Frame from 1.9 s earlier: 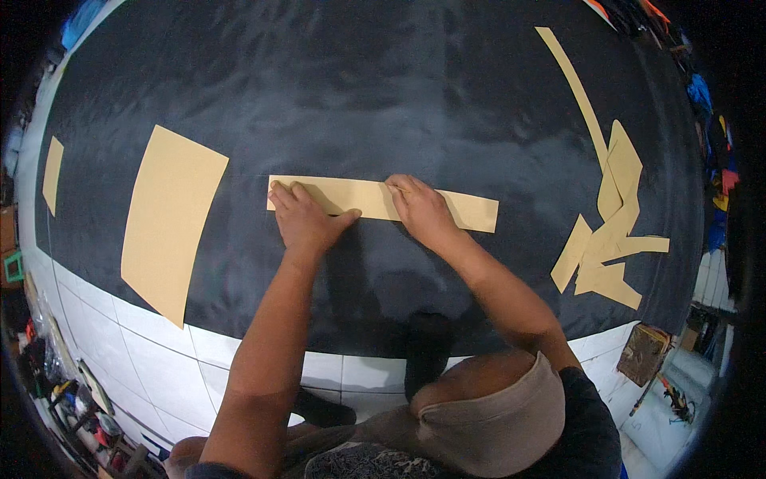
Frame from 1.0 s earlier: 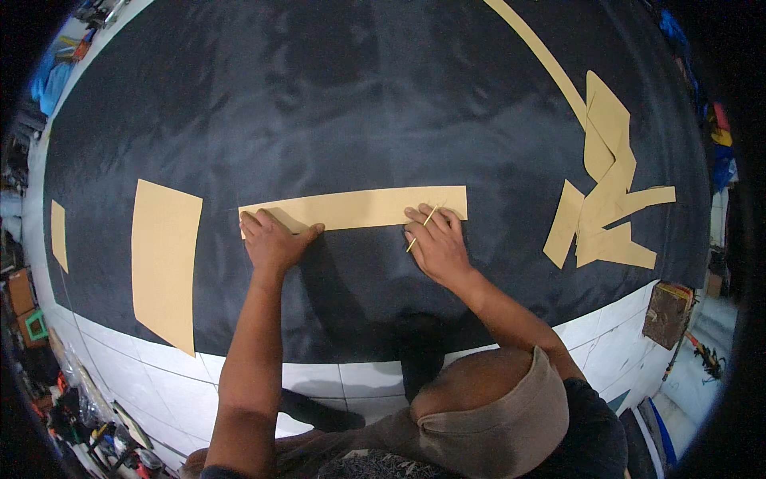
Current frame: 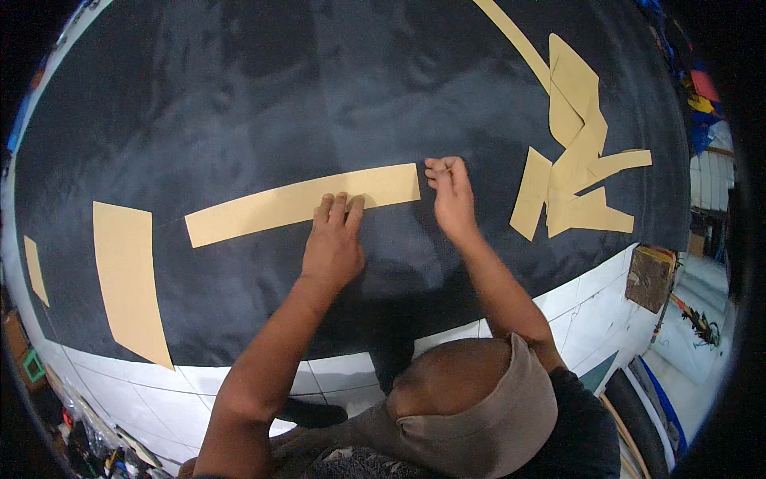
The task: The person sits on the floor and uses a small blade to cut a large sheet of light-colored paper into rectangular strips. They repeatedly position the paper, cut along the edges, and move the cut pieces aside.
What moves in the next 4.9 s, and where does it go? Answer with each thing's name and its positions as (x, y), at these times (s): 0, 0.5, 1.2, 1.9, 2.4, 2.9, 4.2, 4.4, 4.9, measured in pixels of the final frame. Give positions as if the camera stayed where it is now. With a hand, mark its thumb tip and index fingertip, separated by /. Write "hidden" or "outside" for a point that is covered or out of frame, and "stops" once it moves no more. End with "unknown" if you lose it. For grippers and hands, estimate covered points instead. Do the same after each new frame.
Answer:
thin yellow pencil-like tool: (436, 168) (433, 160) (390, 161) (335, 176) (344, 174) (394, 168) (432, 166) (433, 168) (428, 185)
left hand: (348, 239)/(356, 197) (349, 242)/(364, 195) (376, 243)/(377, 198) (379, 249)/(374, 199) (380, 252)/(376, 202) (383, 255)/(376, 199) (389, 252)/(389, 192) stops
right hand: (431, 167)/(429, 166) (435, 153)/(436, 152) (387, 155)/(377, 155) (335, 179)/(329, 173) (348, 181)/(343, 175) (391, 170)/(388, 164) (430, 164)/(427, 160) (432, 168)/(428, 164) (424, 197)/(422, 185)

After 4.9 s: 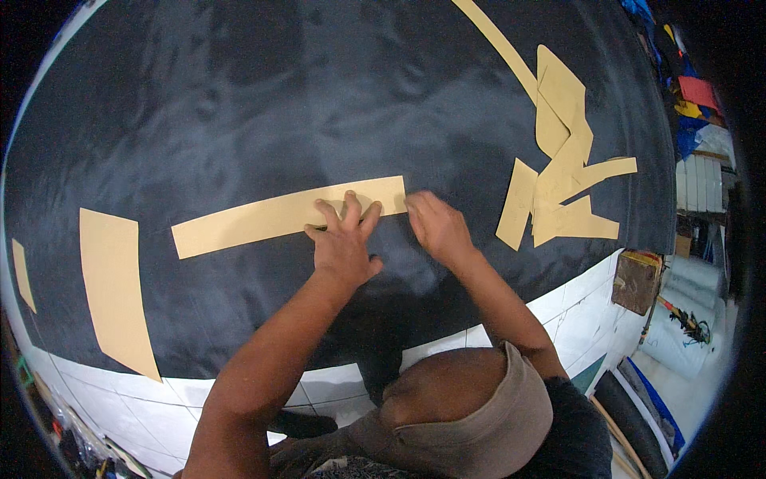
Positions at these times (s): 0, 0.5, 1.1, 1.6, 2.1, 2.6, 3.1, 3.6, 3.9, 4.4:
long tan paper strip: (284, 214) (283, 215) (286, 212) (268, 302) (468, 88) (494, 86) stops
large tan paper sheet: (113, 290) (113, 290) (113, 290) (113, 290) (116, 282) (262, 135) (276, 124) (274, 125) (255, 129) (248, 133)
thin yellow pencil-like tool: (415, 197) (409, 214) (426, 184) (349, 291) (374, 242) (399, 192) (423, 144) (427, 148) (431, 155) (446, 149)
left hand: (377, 264)/(374, 205) (379, 257)/(374, 205) (380, 251)/(372, 205) (259, 285)/(236, 265) (168, 289)/(146, 283) (304, 223)/(290, 191) (308, 216)/(299, 181) (310, 213)/(299, 181) (260, 197)/(240, 176) (251, 190)/(227, 173)
right hand: (412, 209)/(409, 198) (414, 216)/(410, 206) (430, 196)/(426, 189) (345, 296)/(335, 280) (462, 175)/(470, 160) (473, 164)/(484, 151) (398, 158)/(413, 131) (401, 162)/(415, 134) (407, 161)/(418, 134) (422, 156)/(431, 133)

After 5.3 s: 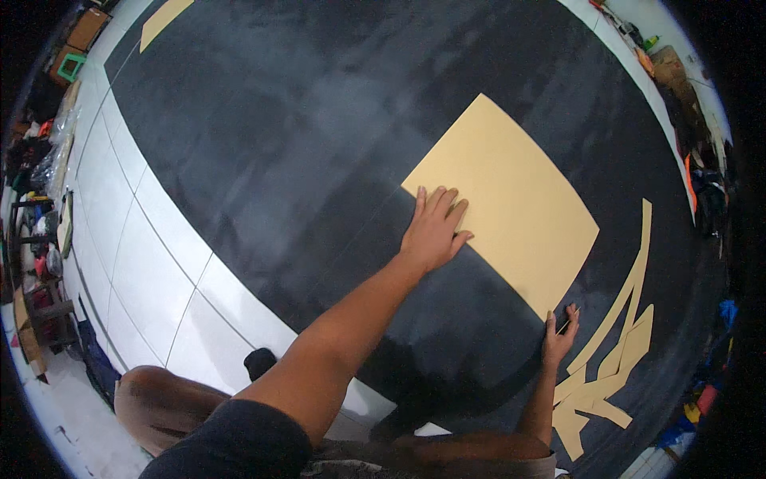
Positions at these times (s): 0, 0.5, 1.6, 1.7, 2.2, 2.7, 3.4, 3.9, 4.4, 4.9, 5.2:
large tan paper sheet: (510, 199) (520, 203) (526, 207) (522, 205) (521, 200) (553, 214) (551, 220) (562, 211) (547, 189) (539, 175) (540, 169)
thin yellow pencil-like tool: (566, 323) (562, 324) (559, 325) (559, 324) (561, 328) (565, 284) (558, 271) (557, 273) (563, 277) (539, 126) (486, 99)
left hand: (470, 234)/(464, 201) (465, 233)/(462, 200) (460, 230)/(455, 195) (458, 231)/(453, 195) (461, 237)/(468, 178) (440, 226)/(454, 172) (444, 204)/(429, 174) (451, 199)/(441, 168) (494, 179)/(486, 139) (490, 178)/(479, 125) (489, 177)/(475, 120)
right hand: (552, 315)/(567, 308) (549, 315)/(567, 307) (544, 316)/(564, 308) (543, 315)/(564, 307) (546, 319)/(567, 310) (550, 284)/(566, 272) (541, 278)/(555, 257) (540, 281)/(554, 259) (545, 285)/(560, 262) (539, 125)/(529, 126) (487, 94)/(480, 93)

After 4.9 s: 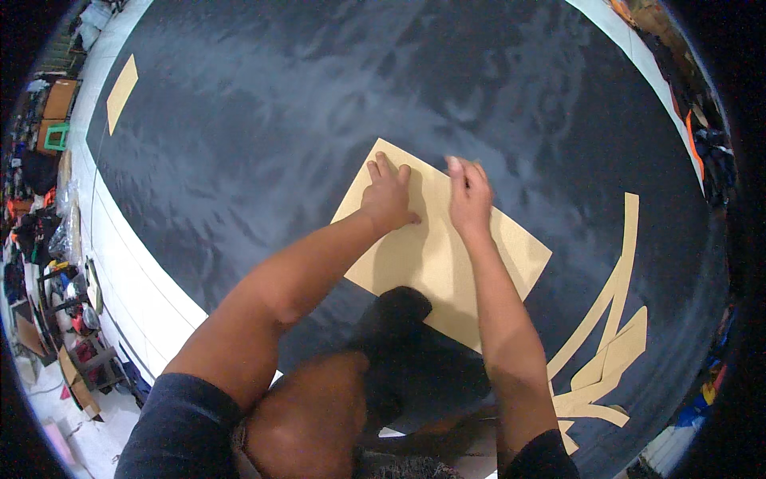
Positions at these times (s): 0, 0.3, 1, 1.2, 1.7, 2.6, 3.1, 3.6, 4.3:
thin yellow pencil-like tool: (461, 162) (398, 143) hidden hidden hidden (517, 226) (540, 245) (554, 259) (553, 258)
left hand: (417, 223)/(402, 167) (417, 222)/(398, 162) (416, 224)/(398, 163) (417, 224)/(392, 162) (413, 224)/(411, 160) (415, 222)/(451, 190) (444, 245)/(465, 203) (452, 257)/(494, 226) (478, 258)/(508, 251)
right hand: (457, 164)/(452, 161) (396, 140)/(393, 136) (403, 151)/(401, 146) (439, 179)/(437, 170) (456, 189)/(454, 178) (510, 223)/(511, 217) (535, 242)/(536, 237) (550, 254)/(550, 246) (554, 252)/(551, 251)

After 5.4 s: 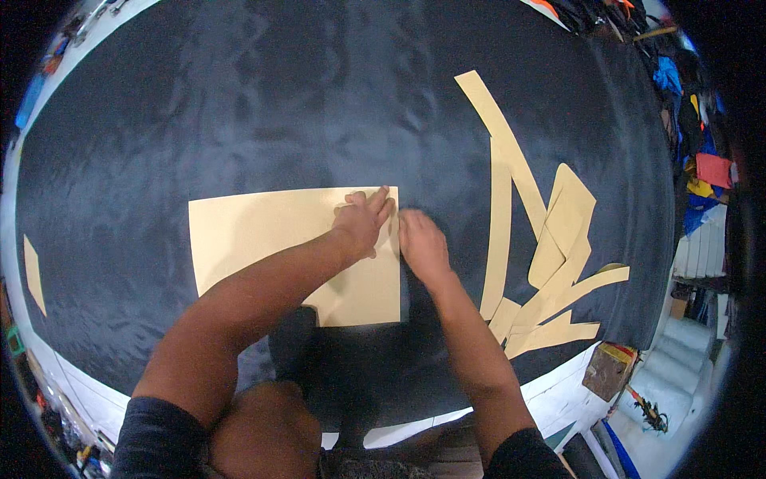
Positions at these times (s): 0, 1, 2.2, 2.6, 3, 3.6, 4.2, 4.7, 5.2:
long tan paper strip: (499, 228) (499, 228) (499, 228) (499, 228) (503, 224) (403, 164) (278, 171) (277, 177) (292, 171)
large tan paper sheet: (297, 257) (305, 258) (303, 257) (301, 258) (303, 255) (170, 214) (134, 244) stops
thin yellow pencil-like tool: hidden hidden hidden hidden hidden (409, 207) (311, 198) (315, 210) (313, 213)
left hand: (369, 257)/(389, 201) (369, 253)/(392, 196) (367, 251)/(392, 197) (366, 253)/(390, 197) (359, 274)/(367, 232) (182, 244)/(168, 232) (198, 264)/(176, 254) (196, 270)/(174, 260) (183, 273)/(164, 262)
right hand: (403, 224)/(405, 218) (407, 283)/(400, 266) (407, 236)/(405, 227) (411, 296)/(402, 284) (480, 247)/(485, 244) (392, 209)/(400, 196) (306, 208)/(302, 193) (308, 219)/(308, 202) (306, 218)/(309, 206)

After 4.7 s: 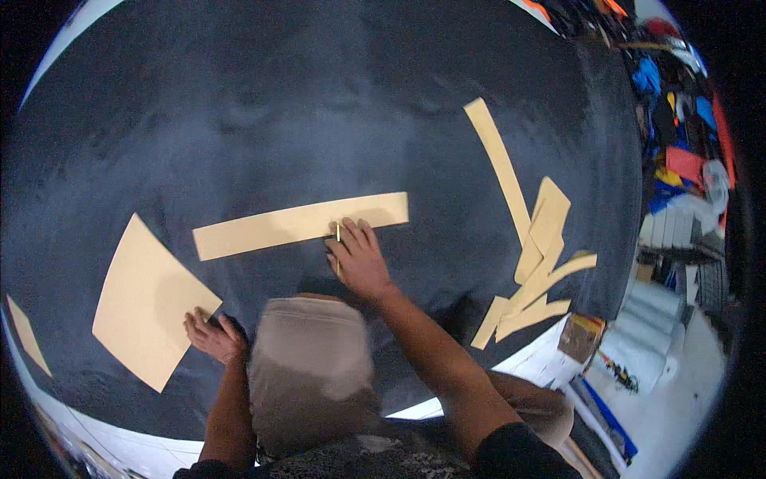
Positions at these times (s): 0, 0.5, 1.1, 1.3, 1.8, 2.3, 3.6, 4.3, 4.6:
long tan paper strip: (299, 223) (322, 219) (317, 222) (315, 225) (313, 223) (315, 223) (311, 215) stops
thin yellow pencil-like tool: (337, 248) (338, 253) (339, 248) (417, 194) (440, 198) (442, 201) (447, 200) stops
left hand: (220, 314)/(194, 309) (206, 319)/(183, 312) (277, 246)/(263, 223) (289, 235)/(273, 214) (302, 232)/(285, 209) (304, 232)/(287, 210) (281, 232)/(255, 222) stops
right hand: (332, 258)/(330, 241) (332, 258)/(333, 247) (336, 254)/(335, 241) (395, 211)/(404, 198) (411, 206)/(433, 190) (410, 208)/(441, 180) (418, 206)/(442, 186) (420, 201)/(448, 174) (420, 202)/(448, 175)

